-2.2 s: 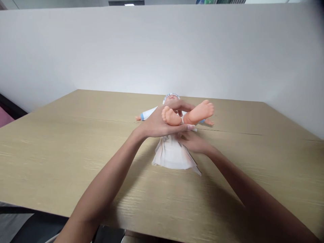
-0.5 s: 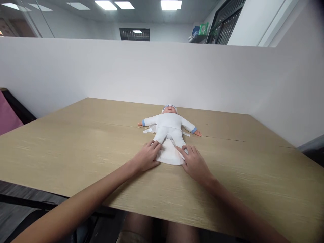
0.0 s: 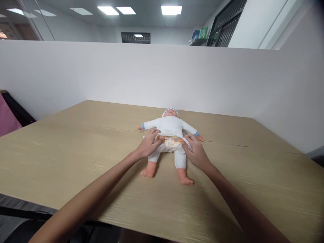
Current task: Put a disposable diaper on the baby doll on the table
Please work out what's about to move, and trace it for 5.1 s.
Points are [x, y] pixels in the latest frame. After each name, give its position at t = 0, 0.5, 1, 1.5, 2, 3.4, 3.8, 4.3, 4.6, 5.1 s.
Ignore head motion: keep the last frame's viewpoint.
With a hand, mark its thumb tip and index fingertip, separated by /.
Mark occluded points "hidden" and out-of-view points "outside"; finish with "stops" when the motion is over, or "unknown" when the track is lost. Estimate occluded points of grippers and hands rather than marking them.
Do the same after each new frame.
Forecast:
white disposable diaper: [171, 144] [170, 137] [169, 150] [172, 152] [171, 151] [166, 151] [165, 152] [166, 152] [168, 152] [170, 151]
left hand: [164, 138]/[164, 138] [166, 122]/[165, 128] [160, 133]/[159, 134] [187, 145]/[184, 141] [186, 149]/[184, 139] [149, 145]/[145, 144] [146, 139]/[144, 144] [164, 137]/[159, 142] [164, 143]/[161, 144] [167, 138]/[160, 141]
right hand: [183, 143]/[180, 143] [179, 128]/[176, 130] [186, 145]/[186, 145] [193, 153]/[197, 156] [195, 149]/[199, 155] [176, 146]/[173, 142] [160, 141]/[166, 142] [163, 143]/[166, 142] [167, 143]/[167, 138] [180, 143]/[186, 150]

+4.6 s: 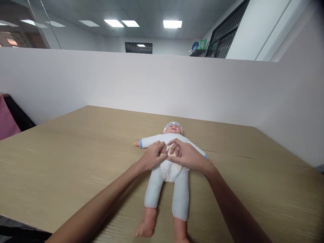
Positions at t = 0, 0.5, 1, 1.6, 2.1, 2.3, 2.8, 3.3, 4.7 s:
left hand: [166, 154]/[162, 155] [169, 148]/[162, 152] [188, 160]/[185, 151] [185, 164]/[182, 151] [184, 163]/[184, 145] [179, 167]/[177, 155] [167, 181]/[160, 178] [166, 178]/[166, 178] [167, 172]/[167, 170]
right hand: [169, 155]/[169, 149] [182, 155]/[189, 162] [192, 152]/[196, 160] [178, 151]/[183, 156] [182, 167]/[177, 153] [186, 179]/[179, 164] [176, 183]/[177, 185] [175, 183]/[174, 181] [176, 177]/[179, 180]

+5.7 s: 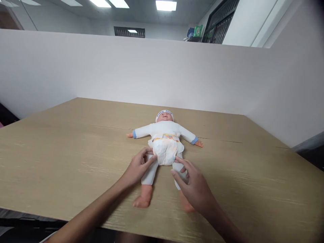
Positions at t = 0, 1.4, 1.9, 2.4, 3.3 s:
baby doll in white outfit: [165, 141] outside outside outside outside
white disposable diaper: [166, 150] hidden outside outside outside
left hand: [156, 155]/[156, 153] outside outside outside outside
right hand: [175, 168]/[175, 158] outside outside outside outside

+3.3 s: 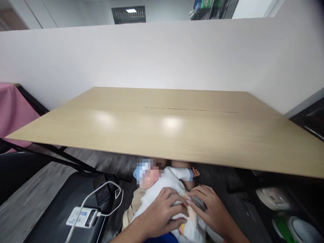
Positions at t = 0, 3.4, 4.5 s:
white disposable diaper: [191, 223] [192, 183] [194, 187]
left hand: [187, 224]/[188, 216] [202, 226]/[205, 217] [206, 230]/[200, 224]
right hand: [190, 201]/[187, 199] [195, 190]/[206, 184] [199, 171]/[193, 165]

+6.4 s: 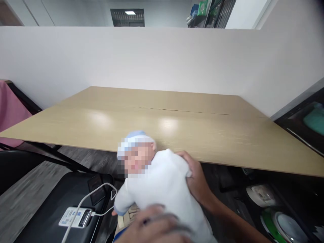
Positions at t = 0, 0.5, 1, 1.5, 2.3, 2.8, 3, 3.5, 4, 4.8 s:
baby doll in white outfit: [170, 213] [183, 166] [178, 160] [173, 138] [169, 109] [169, 106] stops
left hand: outside [154, 154]/[158, 139] [152, 150]/[152, 139] [150, 134]/[145, 130] [152, 109]/[148, 104] [149, 106]/[146, 103] [149, 106]/[147, 101] [147, 103]/[145, 103] [143, 102]/[143, 105] [143, 102]/[142, 106]
right hand: [179, 173]/[173, 161] [196, 144]/[195, 141] [201, 150]/[205, 149] [192, 136]/[196, 133] [185, 111]/[188, 109] unknown

